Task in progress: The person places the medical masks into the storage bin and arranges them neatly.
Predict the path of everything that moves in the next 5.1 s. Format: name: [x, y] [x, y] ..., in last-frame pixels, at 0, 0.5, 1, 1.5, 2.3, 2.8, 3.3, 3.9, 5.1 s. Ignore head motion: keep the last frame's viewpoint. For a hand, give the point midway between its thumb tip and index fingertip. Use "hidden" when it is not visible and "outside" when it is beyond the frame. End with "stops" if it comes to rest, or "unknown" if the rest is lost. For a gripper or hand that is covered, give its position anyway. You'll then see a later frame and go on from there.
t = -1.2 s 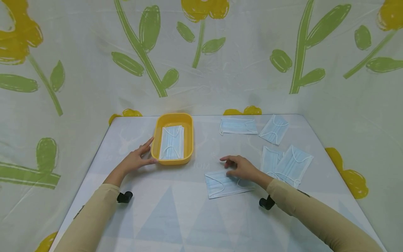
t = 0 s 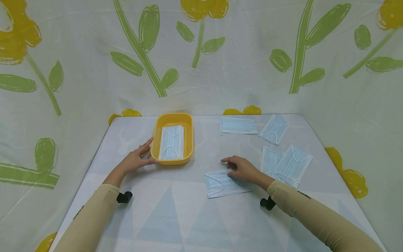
light blue medical mask: [229, 183] [229, 181] [227, 176] [228, 176] [228, 177] [227, 176] [225, 173] [225, 169] [226, 158]
right hand: [223, 170] [223, 169] [224, 164] [224, 165] [224, 169] [225, 168] [226, 164] [227, 161] [229, 152]

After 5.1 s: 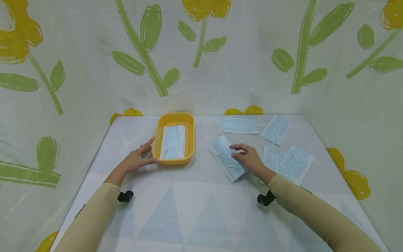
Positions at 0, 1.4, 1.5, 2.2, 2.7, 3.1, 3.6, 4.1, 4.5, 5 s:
light blue medical mask: [227, 158] [221, 149] [221, 148] [217, 144] [211, 140] [206, 139] [200, 138] [194, 135] [191, 133] [187, 133]
right hand: [230, 152] [224, 142] [224, 142] [218, 137] [213, 133] [208, 132] [202, 130] [196, 128] [193, 126] [188, 126]

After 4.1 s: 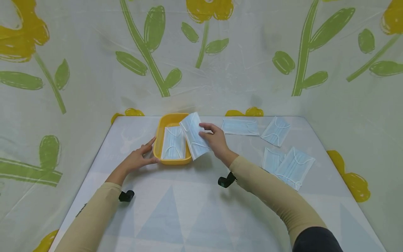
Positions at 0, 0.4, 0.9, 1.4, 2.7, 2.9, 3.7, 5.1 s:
light blue medical mask: [195, 136] [192, 134] [189, 133] [182, 132] [171, 136] [171, 137] [172, 139] [174, 142]
right hand: [198, 128] [194, 127] [190, 126] [183, 127] [170, 132] [170, 134] [173, 133] [187, 131]

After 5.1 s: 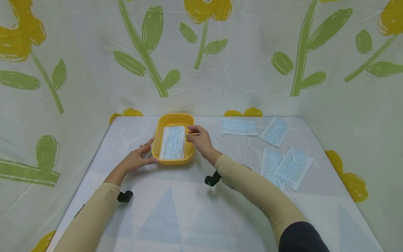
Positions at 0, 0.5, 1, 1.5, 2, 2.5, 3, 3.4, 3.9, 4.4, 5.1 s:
right hand: [185, 131] [193, 131] [199, 132] [204, 133] [211, 133] [218, 133] [226, 131] [232, 132] [241, 131] [246, 132] [255, 131]

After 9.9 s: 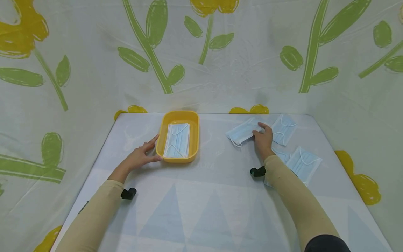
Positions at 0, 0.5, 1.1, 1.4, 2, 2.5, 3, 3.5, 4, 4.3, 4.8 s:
light blue medical mask: [244, 131] [244, 131] [244, 132] [243, 132] [241, 132] [239, 132] [237, 133] [236, 133] [233, 133] [231, 133] [230, 133]
right hand: [257, 127] [255, 127] [254, 126] [253, 125] [251, 124] [249, 123] [247, 123] [245, 124] [243, 123] [241, 124] [238, 123]

